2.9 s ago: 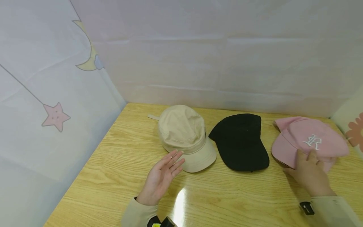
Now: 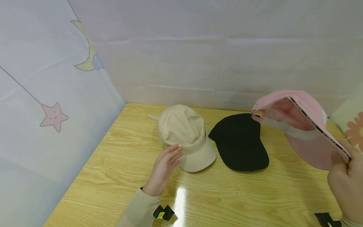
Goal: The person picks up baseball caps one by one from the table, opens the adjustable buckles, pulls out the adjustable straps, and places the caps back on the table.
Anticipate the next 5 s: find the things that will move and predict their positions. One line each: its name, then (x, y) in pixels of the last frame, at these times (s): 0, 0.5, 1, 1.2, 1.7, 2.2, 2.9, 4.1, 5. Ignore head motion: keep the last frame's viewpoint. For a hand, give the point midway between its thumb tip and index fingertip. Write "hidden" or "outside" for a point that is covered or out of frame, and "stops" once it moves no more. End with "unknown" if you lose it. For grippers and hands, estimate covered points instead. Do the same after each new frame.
pink baseball cap: (301, 125) (291, 124) (282, 126) (277, 127) (269, 129) (259, 134) (248, 141) (220, 145) (211, 144)
left hand: (180, 148) (183, 148) (184, 149) (186, 149) (190, 148) (196, 146) (199, 142) (186, 131) (197, 119)
right hand: (341, 145) (334, 150) (329, 151) (326, 151) (317, 154) (308, 159) (298, 165) (265, 169) (252, 162)

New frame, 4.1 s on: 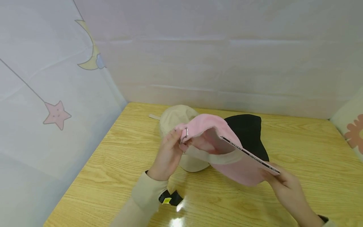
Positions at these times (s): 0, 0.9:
pink baseball cap: (221, 145) (212, 145)
left hand: (188, 131) (199, 119)
right hand: (265, 170) (252, 163)

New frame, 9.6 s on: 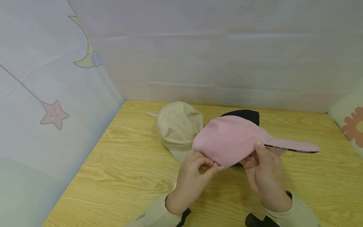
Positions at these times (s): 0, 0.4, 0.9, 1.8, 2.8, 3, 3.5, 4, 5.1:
left hand: (222, 171) (221, 171) (223, 171) (220, 172) (222, 175) (222, 175) (223, 174) (222, 175) (215, 163)
right hand: (256, 141) (259, 139) (260, 139) (261, 138) (261, 140) (262, 139) (257, 142) (264, 138) unknown

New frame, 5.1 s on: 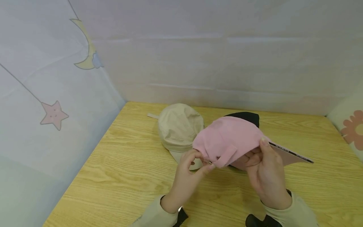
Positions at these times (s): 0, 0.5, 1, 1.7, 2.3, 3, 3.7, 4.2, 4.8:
pink baseball cap: (234, 142) (230, 145) (228, 144) (228, 139) (222, 141) (207, 147) (212, 148) (219, 154) (214, 160)
left hand: (215, 165) (210, 162) (214, 161) (214, 158) (212, 139) (207, 119) (211, 121) (215, 134) (218, 139)

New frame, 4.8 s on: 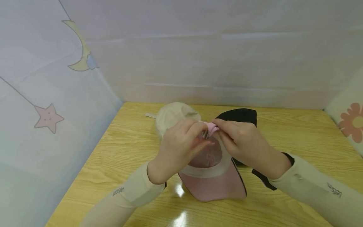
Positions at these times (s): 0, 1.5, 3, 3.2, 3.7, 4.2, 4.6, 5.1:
left hand: (213, 138) (205, 126) stops
right hand: (216, 126) (230, 123) (222, 126) (222, 126) (224, 126) (225, 126) stops

